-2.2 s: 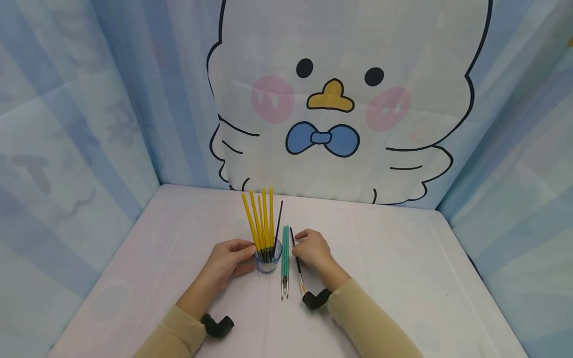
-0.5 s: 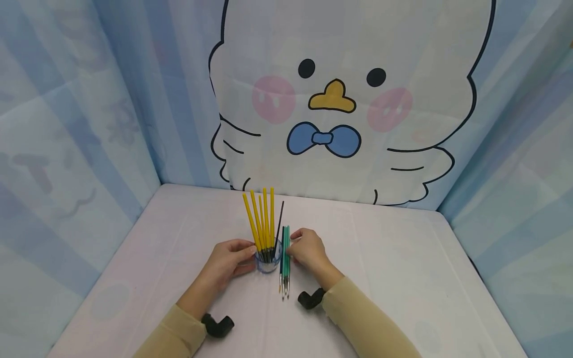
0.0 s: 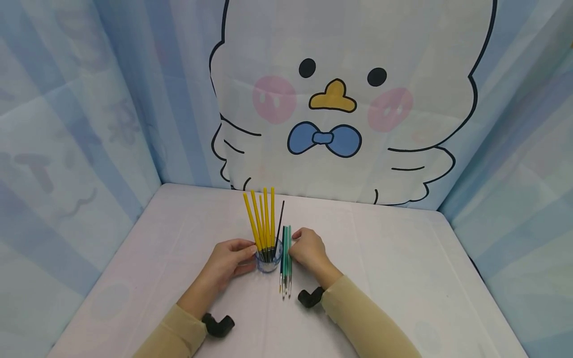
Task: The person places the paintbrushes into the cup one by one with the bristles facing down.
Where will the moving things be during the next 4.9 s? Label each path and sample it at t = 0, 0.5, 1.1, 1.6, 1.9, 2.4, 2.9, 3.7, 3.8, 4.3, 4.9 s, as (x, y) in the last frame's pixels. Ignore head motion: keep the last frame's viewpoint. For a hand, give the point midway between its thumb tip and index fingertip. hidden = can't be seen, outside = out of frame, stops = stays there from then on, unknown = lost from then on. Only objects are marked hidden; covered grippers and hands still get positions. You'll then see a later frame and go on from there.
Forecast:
green paintbrush: (291, 261) (295, 261) (297, 261) (298, 256) (298, 249) (298, 232) (298, 220) (286, 227) (285, 229) (280, 230) (277, 230)
right hand: (295, 245) (297, 244) (296, 244) (297, 240) (300, 232) (302, 219) (303, 209) (291, 218) (290, 219) (284, 220) (287, 224)

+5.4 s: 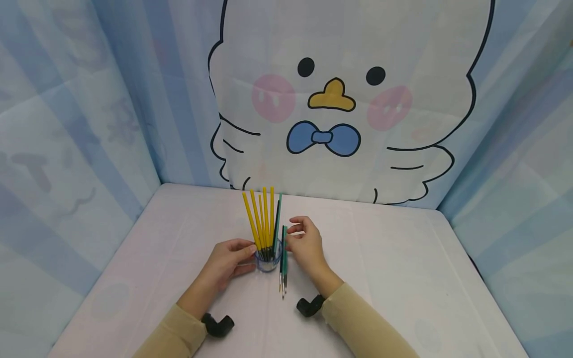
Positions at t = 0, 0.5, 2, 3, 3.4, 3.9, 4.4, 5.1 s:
green paintbrush: (286, 259) (286, 259) (289, 257) (295, 256) (296, 256) (298, 252) (300, 240) (303, 227)
right hand: (290, 228) (290, 238) (295, 240) (294, 242) (295, 240) (299, 235) (305, 223) (310, 213)

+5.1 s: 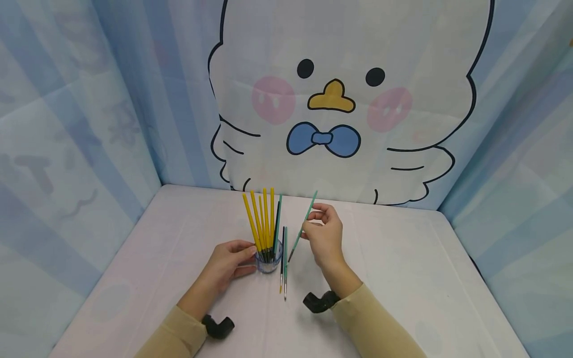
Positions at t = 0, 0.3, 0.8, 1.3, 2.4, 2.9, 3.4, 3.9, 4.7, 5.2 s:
green paintbrush: (303, 228) (302, 222) (291, 224) (286, 228) (281, 231) stops
right hand: (310, 214) (309, 210) (298, 212) (291, 217) (288, 221) (291, 224) (295, 230) (292, 239) (291, 242) (293, 244)

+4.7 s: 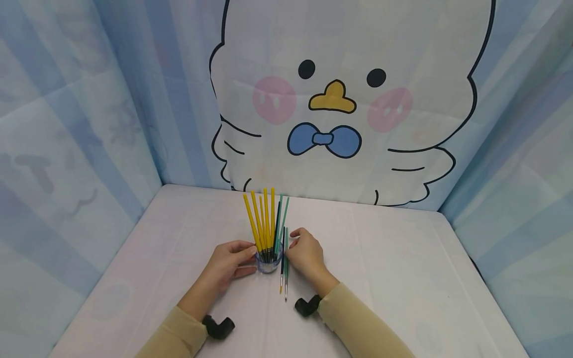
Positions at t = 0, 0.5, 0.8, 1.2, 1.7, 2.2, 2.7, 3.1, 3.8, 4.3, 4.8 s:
green paintbrush: (286, 264) (289, 263) (292, 264) (294, 264) (295, 263) (296, 261) (295, 257) (295, 251) (295, 241) (296, 233) (298, 226)
right hand: (291, 242) (293, 244) (294, 245) (294, 244) (293, 244) (295, 242) (297, 237) (300, 231) (302, 222) (306, 217) (308, 213)

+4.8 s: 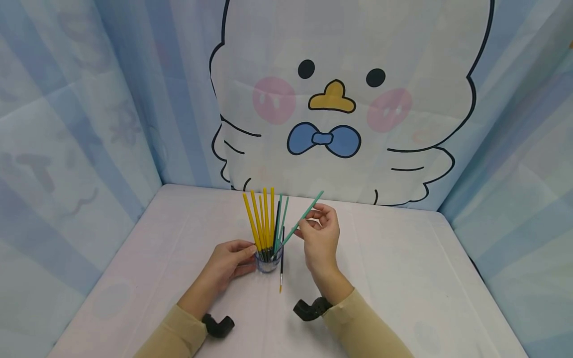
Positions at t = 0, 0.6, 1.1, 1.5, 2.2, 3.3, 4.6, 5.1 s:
green paintbrush: (297, 226) (293, 226) (287, 230) stops
right hand: (307, 212) (303, 213) (296, 216) (293, 217) (290, 220) (293, 229) (289, 241) (289, 242)

